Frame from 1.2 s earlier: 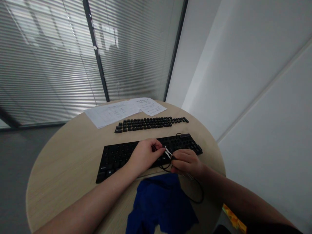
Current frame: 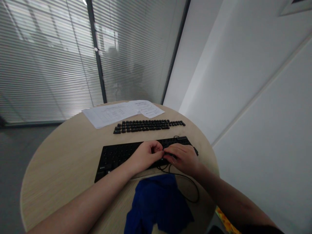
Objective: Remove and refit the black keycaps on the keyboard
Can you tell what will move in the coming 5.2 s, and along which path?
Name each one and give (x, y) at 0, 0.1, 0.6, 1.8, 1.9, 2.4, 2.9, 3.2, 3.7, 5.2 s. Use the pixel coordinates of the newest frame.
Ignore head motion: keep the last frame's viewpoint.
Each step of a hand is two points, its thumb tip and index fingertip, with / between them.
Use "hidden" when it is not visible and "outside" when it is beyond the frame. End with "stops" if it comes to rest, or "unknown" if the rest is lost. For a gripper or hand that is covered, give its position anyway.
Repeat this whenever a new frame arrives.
wire keycap puller with black handle: (172, 155) (171, 152) hidden (187, 122) (190, 124) (200, 134) (198, 139) (198, 139) hidden hidden
small black keycap: (163, 151) (162, 149) (174, 127) (171, 127) stops
left hand: (166, 153)/(160, 154) (165, 151)/(160, 154) (151, 147)/(152, 150) (149, 148)/(150, 151) (149, 148)/(150, 151) (151, 149)/(152, 146) (152, 149)/(153, 148) (151, 151)/(153, 148) stops
right hand: (164, 156)/(164, 153) (163, 154)/(162, 152) (175, 128)/(174, 127) (186, 117)/(182, 117) (190, 115)/(184, 117) (196, 134)/(196, 132) (195, 135)/(196, 139) (198, 135)/(196, 139) unknown

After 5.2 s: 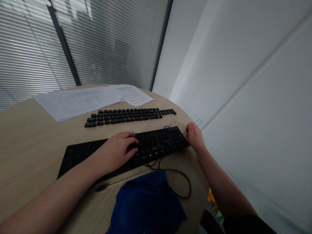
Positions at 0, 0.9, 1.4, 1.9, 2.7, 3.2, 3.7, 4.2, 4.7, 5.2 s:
wire keycap puller with black handle: hidden (187, 129) (187, 131) (190, 131) (164, 149) (152, 153) (154, 148) (159, 141) hidden hidden
small black keycap: (183, 136) (183, 136) (183, 136) (183, 136) (145, 140) (141, 140) (140, 137) (141, 140) (144, 142) (169, 118)
left hand: (136, 148)/(138, 144) (136, 148)/(139, 145) (137, 148)/(138, 145) (136, 149)/(139, 145) (147, 143)/(146, 141) (143, 142)/(142, 145) (142, 140)/(136, 146) (144, 142)/(137, 146) (146, 145)/(143, 148) (136, 144)/(139, 146)

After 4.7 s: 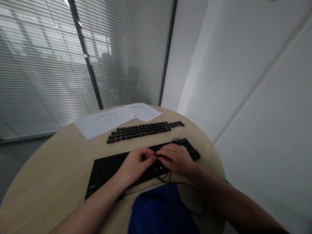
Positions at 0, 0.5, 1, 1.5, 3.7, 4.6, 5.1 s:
small black keycap: (156, 154) (178, 130) (174, 129) (175, 132) stops
left hand: (157, 157)/(155, 159) (149, 156)/(151, 158) (145, 154)/(148, 157) (148, 154)/(149, 158) (113, 163)/(107, 165) (111, 166)/(106, 168) (108, 168)/(108, 168)
right hand: (158, 157)/(156, 155) (179, 130)/(178, 129) (176, 130)/(174, 129) (176, 128)/(174, 127) unknown

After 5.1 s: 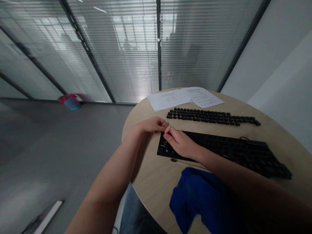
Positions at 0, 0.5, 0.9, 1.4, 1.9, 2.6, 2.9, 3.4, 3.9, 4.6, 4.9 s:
wire keycap puller with black handle: (169, 133) (168, 136) (168, 136) (170, 136) (171, 137) (170, 137) (170, 139) (171, 140) (169, 141) (172, 142) (171, 144)
left hand: (166, 132)/(165, 132) (167, 132)/(166, 132) (167, 132)/(165, 131) (167, 132)/(165, 132) (166, 132)/(165, 131) (166, 133)/(165, 132) (167, 132)/(165, 132) (167, 132)/(165, 132) (163, 141)/(164, 140) (162, 147)/(163, 147) (160, 148)/(162, 147)
right hand: (164, 136)/(165, 138) (162, 142)/(163, 144) (162, 142)/(164, 143) (165, 141)/(166, 142) (166, 141)/(166, 142) (165, 141)/(165, 142) (165, 142)/(166, 144) (167, 141)/(167, 143) (165, 145)/(165, 147) (168, 143)/(168, 145) (166, 148)/(167, 150)

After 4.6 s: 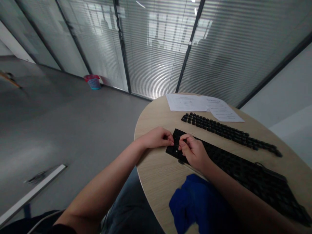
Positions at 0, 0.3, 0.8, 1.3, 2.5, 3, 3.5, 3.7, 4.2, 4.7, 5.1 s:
wire keycap puller with black handle: (184, 142) (183, 145) (184, 143) (184, 141) (188, 141) (189, 141) (196, 140) (198, 140) (195, 140) (197, 139) (203, 138)
wide black Shift keycap: (174, 145) (174, 145) (174, 145) (174, 145) (176, 143) (176, 143) (177, 143) (177, 141) (177, 136) (183, 134) (189, 135)
left hand: (172, 145)/(172, 145) (170, 145)/(171, 144) (170, 144)/(172, 144) (170, 145)/(172, 144) (173, 144)/(175, 144) (173, 144)/(174, 144) (173, 143)/(173, 143) (173, 142)/(173, 141) (174, 137)/(173, 135) (170, 133)/(172, 137) (169, 138)/(173, 146)
right hand: (180, 142)/(179, 145) (178, 147)/(178, 149) (176, 145)/(178, 146) (177, 140)/(180, 142) (184, 141)/(183, 143) (187, 141)/(184, 143) (199, 136)/(193, 141) (201, 136)/(195, 139) (183, 140)/(181, 137) (186, 138)/(184, 136) (191, 138)/(190, 137)

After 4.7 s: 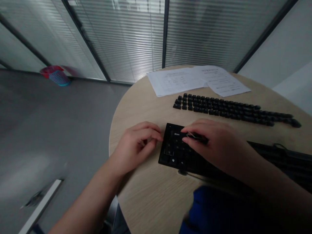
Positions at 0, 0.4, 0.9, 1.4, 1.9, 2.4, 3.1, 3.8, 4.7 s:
wire keycap puller with black handle: (200, 138) (209, 135) (210, 119) hidden hidden hidden hidden hidden hidden
wide black Shift keycap: (178, 135) (187, 131) (193, 118) (175, 112) (174, 111) (174, 108) (173, 110) stops
left hand: (158, 140)/(164, 144) (159, 145)/(167, 154) (153, 142)/(161, 150) (149, 138)/(156, 144) (149, 138)/(155, 144) stops
right hand: (184, 140)/(181, 137) (191, 136)/(189, 134) (199, 120)/(198, 119) (179, 115)/(178, 113) (177, 114)/(176, 112) (177, 112)/(176, 110) (176, 113)/(175, 112) (179, 104)/(177, 105) (174, 109)/(175, 107)

